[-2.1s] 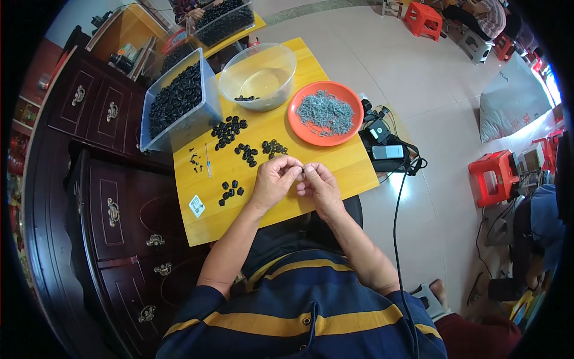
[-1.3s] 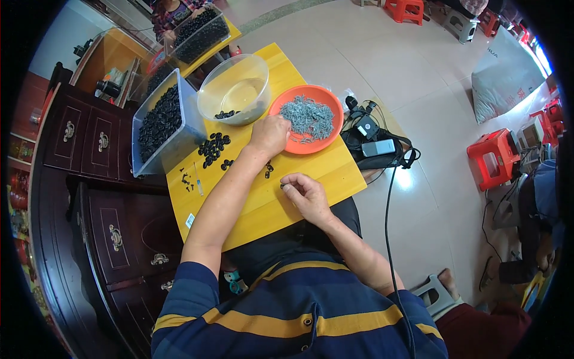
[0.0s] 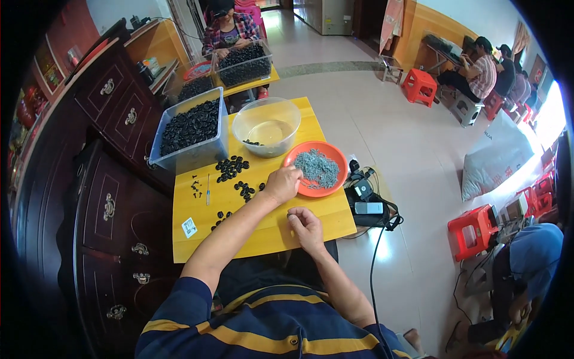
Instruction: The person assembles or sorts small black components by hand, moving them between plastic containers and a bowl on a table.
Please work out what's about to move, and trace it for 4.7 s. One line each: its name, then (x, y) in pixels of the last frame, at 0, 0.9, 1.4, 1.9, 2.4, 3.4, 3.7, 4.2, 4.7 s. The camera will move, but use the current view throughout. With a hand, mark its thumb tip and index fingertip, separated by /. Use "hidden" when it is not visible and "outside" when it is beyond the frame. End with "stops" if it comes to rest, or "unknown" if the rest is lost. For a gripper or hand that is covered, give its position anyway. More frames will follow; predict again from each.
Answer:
small black plastic frame: (290, 216) (291, 212) (292, 212) (284, 223) (276, 224) stops
small grey pin: hidden hidden (291, 206) (280, 215) (274, 221) (272, 224) stops
left hand: (298, 180)/(299, 178) (295, 190)/(301, 182) (289, 206)/(297, 192) (280, 215)/(283, 203) (270, 222)/(270, 221) (268, 223)/(269, 224) (266, 222)/(265, 223) stops
right hand: (291, 216)/(289, 213) (294, 210)/(291, 209) (297, 209)/(294, 210) (287, 218)/(285, 220) (281, 222)/(280, 224) (277, 223)/(276, 220) stops

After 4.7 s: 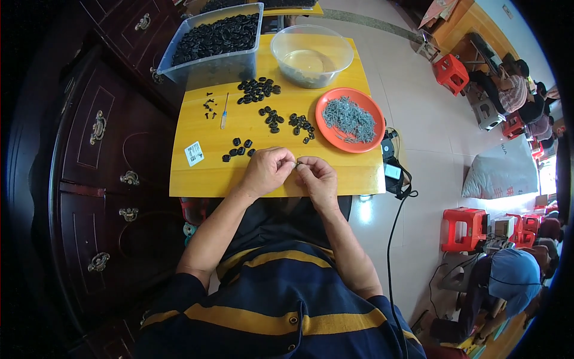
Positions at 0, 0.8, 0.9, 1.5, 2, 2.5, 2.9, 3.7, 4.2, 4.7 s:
small black plastic frame: (299, 164) (317, 159) (318, 157) (315, 158) (314, 158) (310, 159) (305, 161) (298, 164) stops
black oval plastic cap: hidden hidden hidden (289, 142) (297, 151) (300, 159) (299, 162) (287, 162) stops
left hand: (292, 164)/(289, 164) (291, 144)/(294, 134) (294, 141)/(297, 128) (290, 147)/(290, 138) (296, 156)/(292, 152) (299, 164)/(303, 152) (294, 162)/(294, 161) (287, 168)/(289, 158) (291, 170)/(296, 159) (288, 169)/(296, 159)
right hand: (300, 166)/(299, 162) (321, 158)/(320, 153) (321, 158)/(321, 153) (318, 159)/(318, 153) (318, 158)/(318, 153) (313, 159)/(312, 153) (310, 160)/(308, 155) (301, 166)/(300, 161) (300, 165)/(298, 161) (296, 166)/(294, 164)

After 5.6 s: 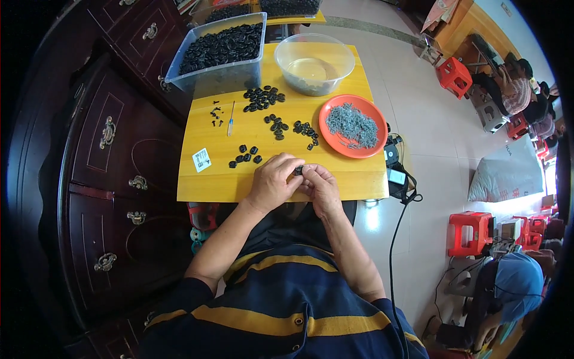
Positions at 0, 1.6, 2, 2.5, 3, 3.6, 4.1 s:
small black plastic frame: (299, 171) (292, 173) (289, 174) (275, 174) (259, 170) (240, 166) (240, 166)
black oval plastic cap: (299, 170) (292, 172) (289, 173) (275, 173) (259, 170) (240, 166) (240, 166)
left hand: (300, 176)/(302, 162) (291, 180)/(294, 167) (288, 176)/(290, 166) (276, 180)/(276, 171) (256, 172)/(257, 162) (325, 138)/(324, 135) (336, 139)/(332, 137)
right hand: (306, 168)/(303, 170) (299, 170)/(296, 175) (297, 169)/(294, 176) (302, 166)/(301, 167) (311, 155)/(312, 151) (306, 163)/(311, 163) (304, 166)/(313, 165)

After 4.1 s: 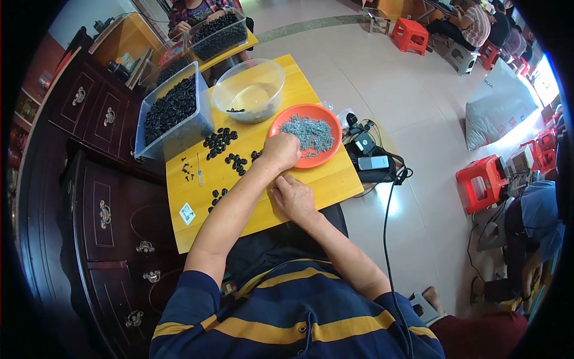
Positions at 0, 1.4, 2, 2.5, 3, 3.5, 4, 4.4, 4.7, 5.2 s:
small grey pin: hidden hidden (274, 170) (281, 177) (282, 179) hidden hidden hidden hidden hidden
black oval plastic cap: (242, 172) (242, 172) (242, 172) (242, 172) (242, 172) (242, 172) (248, 179) (260, 182) (270, 186) (273, 187)
left hand: (297, 153)/(293, 153) (289, 147)/(291, 143) (273, 173)/(275, 171) (277, 179)/(278, 174) (278, 182)/(281, 175) (243, 176)/(244, 168) (249, 180)/(248, 177) (262, 184)/(260, 178) (270, 189)/(272, 180) (271, 191)/(274, 182)
right hand: (273, 190)/(280, 186) (278, 186)/(281, 181) (287, 181)/(285, 176) (286, 181)/(287, 176) (286, 182)/(288, 178) (288, 182)/(289, 178) (287, 181)/(288, 178) stops

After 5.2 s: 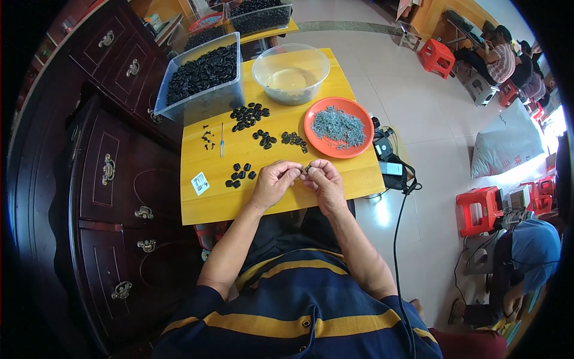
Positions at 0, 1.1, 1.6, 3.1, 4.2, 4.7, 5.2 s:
small black plastic frame: (308, 169) (299, 172) (298, 172) (295, 174) (260, 178) hidden hidden
black oval plastic cap: (301, 171) (293, 168) (293, 170) (294, 174) (258, 178) hidden hidden
left hand: (297, 174)/(301, 166) (290, 171)/(295, 162) (293, 175)/(295, 164) (296, 180)/(296, 167) (263, 183)/(262, 174) (275, 185)/(273, 178) (296, 166)/(295, 159)
right hand: (311, 169)/(312, 164) (302, 173)/(303, 170) (302, 173)/(303, 170) (302, 170)/(299, 175) (307, 159)/(310, 148) (303, 169)/(308, 169) (301, 170)/(309, 169)

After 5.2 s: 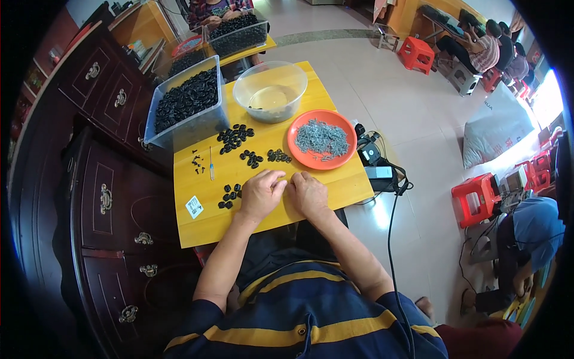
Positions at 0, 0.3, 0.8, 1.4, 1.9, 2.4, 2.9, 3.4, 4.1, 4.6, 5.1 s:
left hand: (283, 182)/(282, 175) (306, 161)/(303, 156) (316, 159)/(309, 158) (312, 155)/(307, 153) (309, 154)/(304, 153) (307, 153)/(305, 150) (304, 152)/(306, 151) (302, 154)/(306, 150) (303, 161)/(309, 151) (302, 162)/(304, 155) (302, 160)/(304, 153)
right hand: (290, 185)/(297, 183) (292, 187)/(296, 180) (286, 190)/(290, 180) (286, 189)/(289, 179) (288, 188)/(293, 185) (287, 189)/(292, 185) (292, 185)/(297, 180) (309, 165)/(306, 168) (310, 159)/(308, 166) (305, 162)/(305, 168) (305, 161)/(306, 166)

